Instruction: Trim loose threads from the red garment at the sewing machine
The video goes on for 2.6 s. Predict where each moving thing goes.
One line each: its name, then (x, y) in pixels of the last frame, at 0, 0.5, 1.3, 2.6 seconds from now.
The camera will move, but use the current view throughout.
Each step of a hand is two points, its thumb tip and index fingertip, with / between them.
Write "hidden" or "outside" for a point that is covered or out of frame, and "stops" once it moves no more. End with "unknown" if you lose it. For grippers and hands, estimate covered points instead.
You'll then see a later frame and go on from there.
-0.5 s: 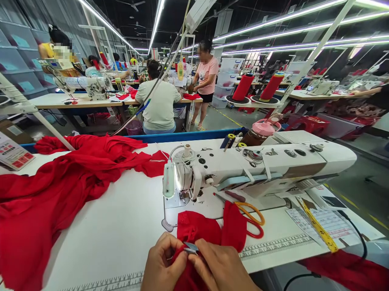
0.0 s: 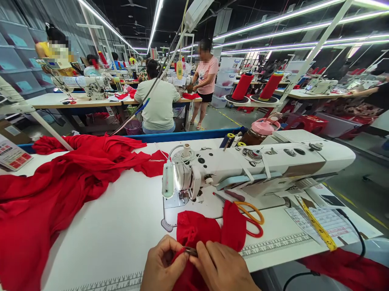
red garment piece: (198, 234) (198, 234) (198, 233) (195, 253)
pink thread snips: (192, 251) (194, 253) (195, 253) (200, 240)
left hand: (187, 250)/(181, 261) (189, 251)/(181, 262) (188, 252)/(183, 261) (182, 257)/(176, 265)
right hand: (194, 255)/(197, 244) (197, 258)/(198, 248) (199, 257)/(201, 246) (186, 250)/(191, 253)

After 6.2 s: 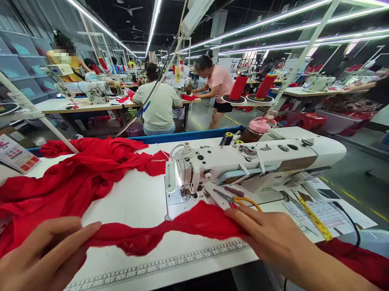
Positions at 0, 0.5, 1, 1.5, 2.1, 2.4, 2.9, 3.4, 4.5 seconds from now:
red garment piece: (167, 227) (178, 223) (177, 222) (177, 221) (176, 221) (176, 221) (170, 229) (172, 224) (176, 223)
right hand: (246, 223)/(226, 216) (219, 248)/(204, 239) (185, 250)/(178, 242) (183, 247)/(176, 238) (183, 240)/(180, 244) (182, 236)/(174, 236) (173, 229)/(176, 234) (178, 232)/(175, 234) (194, 236)/(186, 236)

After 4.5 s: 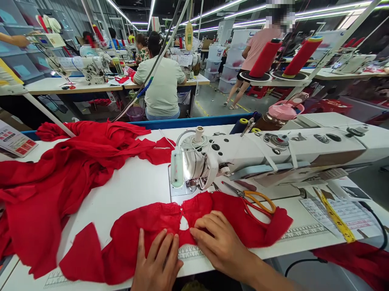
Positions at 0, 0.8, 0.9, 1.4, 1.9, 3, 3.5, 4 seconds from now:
red garment piece: (180, 217) (180, 215) (180, 215) (178, 216) (178, 215) (136, 255) (141, 240) (128, 246)
left hand: (179, 255)/(179, 238) (171, 251)/(182, 236) (172, 253)/(182, 237) (174, 254)/(181, 237) (171, 260)/(172, 244) unknown
right hand: (200, 233)/(192, 233) (199, 231)/(188, 224) (199, 230)/(188, 223) (192, 233)/(178, 227) (209, 242)/(196, 232) (131, 214)/(118, 213) (166, 238)/(153, 230) (143, 241)/(135, 246)

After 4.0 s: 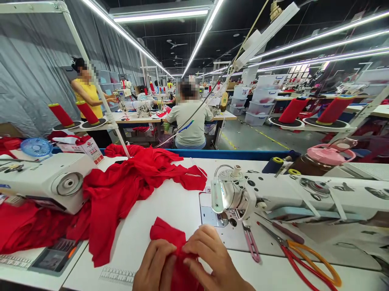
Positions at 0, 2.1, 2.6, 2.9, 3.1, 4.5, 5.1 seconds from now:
red garment piece: (177, 255) (177, 262) (184, 259) (194, 251) (213, 263) (191, 228) (185, 250)
left hand: (170, 254)/(176, 252) (173, 257)/(173, 270) (183, 255)/(181, 265) unknown
right hand: (191, 254)/(185, 255) (186, 258)/(183, 262) (200, 267)/(195, 263) (215, 266)/(211, 261) (232, 270)/(230, 279) (202, 238)/(196, 237) (207, 248)/(202, 245)

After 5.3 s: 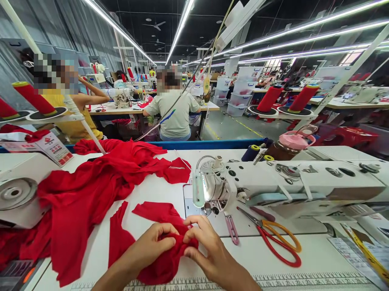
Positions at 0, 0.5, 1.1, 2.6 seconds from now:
red garment piece: (167, 252) (166, 249) (166, 243) (167, 242)
left hand: (179, 242)/(180, 245) (180, 245)/(180, 249) (178, 249)/(179, 253) (184, 249)/(182, 251)

